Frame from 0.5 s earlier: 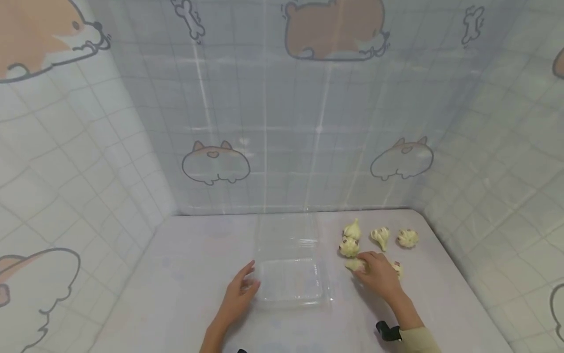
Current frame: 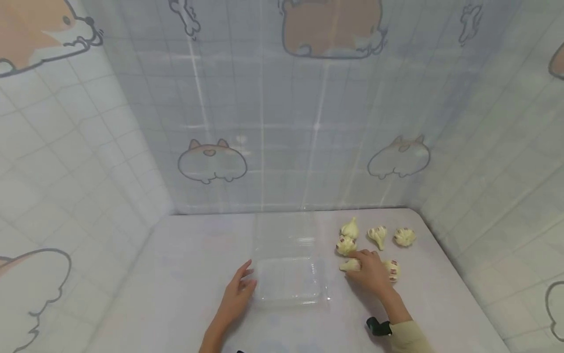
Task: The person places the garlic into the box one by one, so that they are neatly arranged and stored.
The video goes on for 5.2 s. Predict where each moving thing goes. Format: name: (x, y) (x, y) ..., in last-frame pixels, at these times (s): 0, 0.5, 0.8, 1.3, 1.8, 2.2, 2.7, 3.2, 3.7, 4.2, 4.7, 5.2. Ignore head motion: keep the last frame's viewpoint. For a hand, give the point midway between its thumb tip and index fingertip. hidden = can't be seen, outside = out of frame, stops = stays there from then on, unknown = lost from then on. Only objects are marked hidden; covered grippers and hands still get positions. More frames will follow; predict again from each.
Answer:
garlic bulb: (353, 265) (352, 262) (351, 258) (335, 254) (304, 259) (288, 264) (273, 273) (265, 282) (264, 285) (262, 288) stops
right hand: (343, 266) (339, 264) (337, 258) (321, 253) (295, 258) (277, 263) (261, 273) (255, 281) (252, 284) (251, 287) stops

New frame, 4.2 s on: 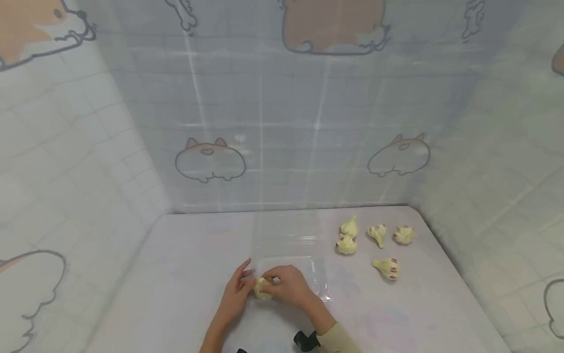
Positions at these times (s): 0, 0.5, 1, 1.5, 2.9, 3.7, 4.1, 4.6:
right hand: (251, 288) (251, 290) (251, 289) (251, 289) (309, 257) (372, 250) (380, 255) (381, 262)

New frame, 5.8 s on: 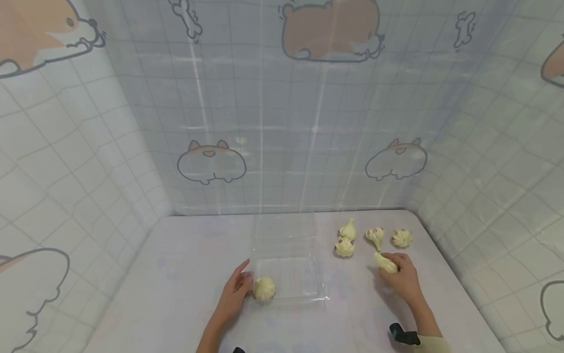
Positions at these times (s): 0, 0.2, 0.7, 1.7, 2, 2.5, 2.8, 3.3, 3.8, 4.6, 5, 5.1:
garlic bulb: (388, 264) (389, 264) (372, 262) (338, 255) (328, 257) (311, 259) (302, 260) (290, 260) (281, 259) (267, 262) stops
right hand: (376, 265) (378, 261) (367, 257) (335, 250) (323, 251) (304, 254) (295, 255) (281, 254) (271, 253) (256, 256) (251, 256) (251, 257)

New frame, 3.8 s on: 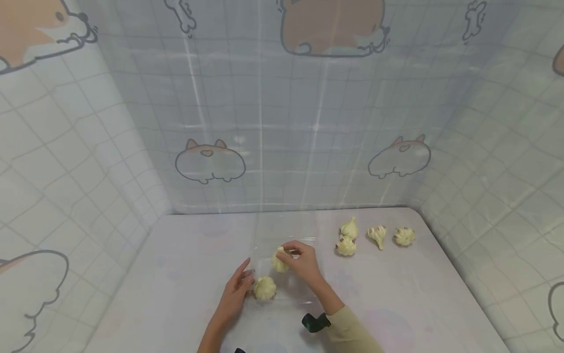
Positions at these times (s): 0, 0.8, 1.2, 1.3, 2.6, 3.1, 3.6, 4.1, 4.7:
garlic bulb: (281, 261) (267, 264) stops
right hand: (271, 255) (256, 257) (251, 257) (251, 258) (253, 259) stops

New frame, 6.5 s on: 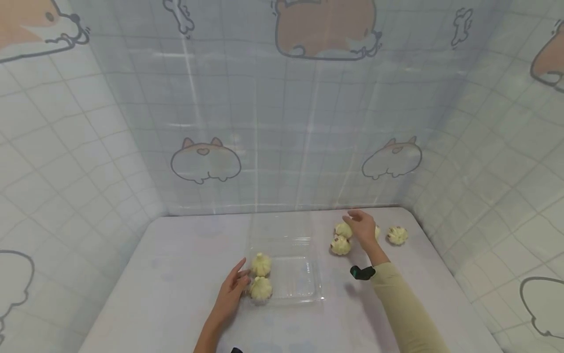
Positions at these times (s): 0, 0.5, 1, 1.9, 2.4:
garlic bulb: (343, 229) (343, 229) (341, 231) (341, 224) (329, 223)
right hand: (340, 216) (342, 224) (340, 223) (338, 215) (325, 215)

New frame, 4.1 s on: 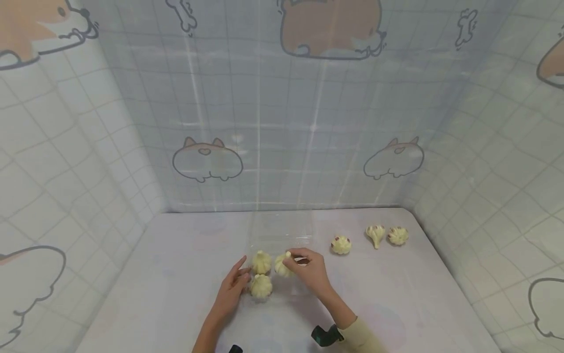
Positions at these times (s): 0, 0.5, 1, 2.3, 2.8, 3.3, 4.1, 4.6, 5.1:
garlic bulb: (285, 265) (284, 271) (283, 275) (283, 286) stops
right hand: (278, 260) (276, 265) (274, 270) (272, 283) (273, 284) (272, 282) (286, 268) (312, 247) (327, 238)

